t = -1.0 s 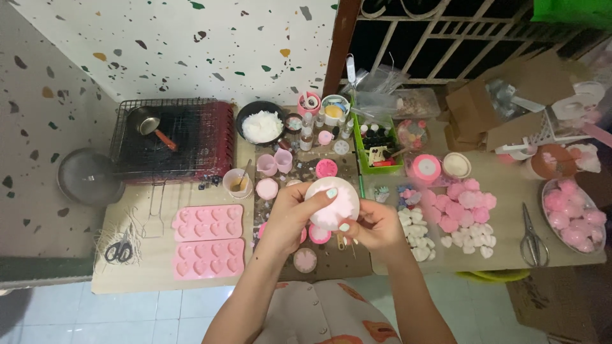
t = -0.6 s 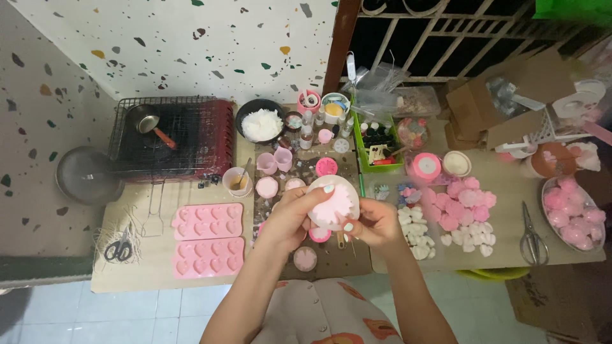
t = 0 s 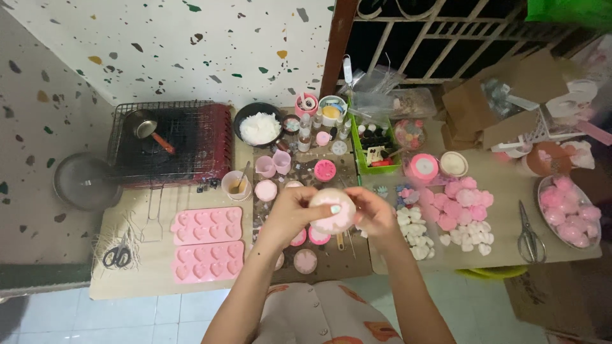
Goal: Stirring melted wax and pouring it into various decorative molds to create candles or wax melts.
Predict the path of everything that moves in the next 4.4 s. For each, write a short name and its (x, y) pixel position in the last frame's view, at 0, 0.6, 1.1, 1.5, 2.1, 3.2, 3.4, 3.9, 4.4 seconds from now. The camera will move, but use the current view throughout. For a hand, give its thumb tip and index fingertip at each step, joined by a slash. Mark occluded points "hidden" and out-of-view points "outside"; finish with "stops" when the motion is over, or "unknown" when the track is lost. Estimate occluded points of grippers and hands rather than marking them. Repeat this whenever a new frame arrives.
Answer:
round translucent silicone mold: (332, 210) (339, 209) (337, 196) (343, 213) (339, 210) (340, 208) (338, 208) (337, 201) (326, 201)
pale pink wax flower: (334, 213) (341, 211) (338, 197) (345, 215) (341, 211) (345, 210) (343, 210) (373, 195) (381, 197)
left hand: (332, 208)/(330, 204) (334, 213)/(337, 200) (335, 205)/(335, 188) (341, 226)/(339, 182) (338, 222)/(336, 182) (331, 195)/(331, 182) (327, 193)/(328, 182) (326, 192)/(326, 185) (318, 202)/(315, 196)
right hand: (345, 215)/(342, 194) (363, 197)/(351, 195) (363, 193)/(349, 187) (358, 198)/(351, 199) (356, 189)/(344, 191) (332, 229)/(363, 184) (330, 230)/(359, 188) (372, 196)/(390, 170) (402, 196)/(378, 186)

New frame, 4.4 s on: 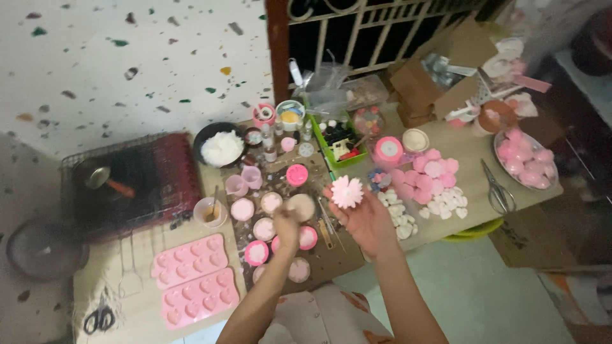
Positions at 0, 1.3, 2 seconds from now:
round translucent silicone mold: (300, 207) (300, 226) (282, 230)
pale pink wax flower: (346, 192) (470, 172) (470, 172)
left hand: (293, 210)/(288, 206) (292, 231)/(293, 220) (276, 242)/(271, 231)
right hand: (365, 187)/(342, 182) (484, 181)/(484, 178) (483, 189)/(495, 187)

